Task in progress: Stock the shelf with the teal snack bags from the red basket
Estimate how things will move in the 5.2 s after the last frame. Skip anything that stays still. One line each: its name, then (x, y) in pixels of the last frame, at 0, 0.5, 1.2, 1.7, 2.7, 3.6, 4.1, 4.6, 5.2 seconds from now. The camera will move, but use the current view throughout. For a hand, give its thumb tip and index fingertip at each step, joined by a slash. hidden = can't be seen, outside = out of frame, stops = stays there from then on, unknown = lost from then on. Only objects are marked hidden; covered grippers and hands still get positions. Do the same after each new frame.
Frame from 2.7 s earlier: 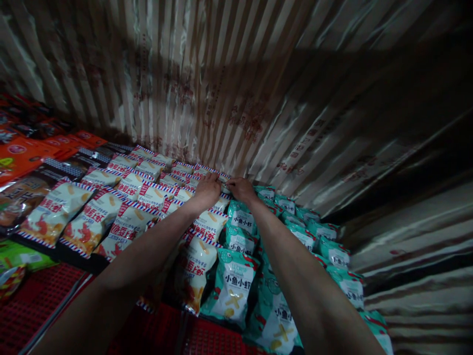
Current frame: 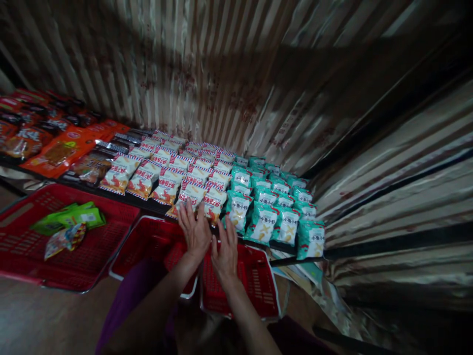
white and red shrimp snack bag: (188, 199) (188, 194) (192, 191) (194, 188) (189, 196) (191, 189) stops
left hand: (203, 219)/(202, 205) (192, 210)/(186, 196) (193, 204)/(188, 191) (194, 200)/(188, 189) (204, 211)/(200, 199) (189, 201)/(187, 190) (190, 200)/(189, 189) stops
right hand: (217, 237)/(219, 219) (195, 226)/(195, 210) (208, 222)/(204, 206) (209, 223)/(207, 209) (241, 243)/(247, 227) unknown

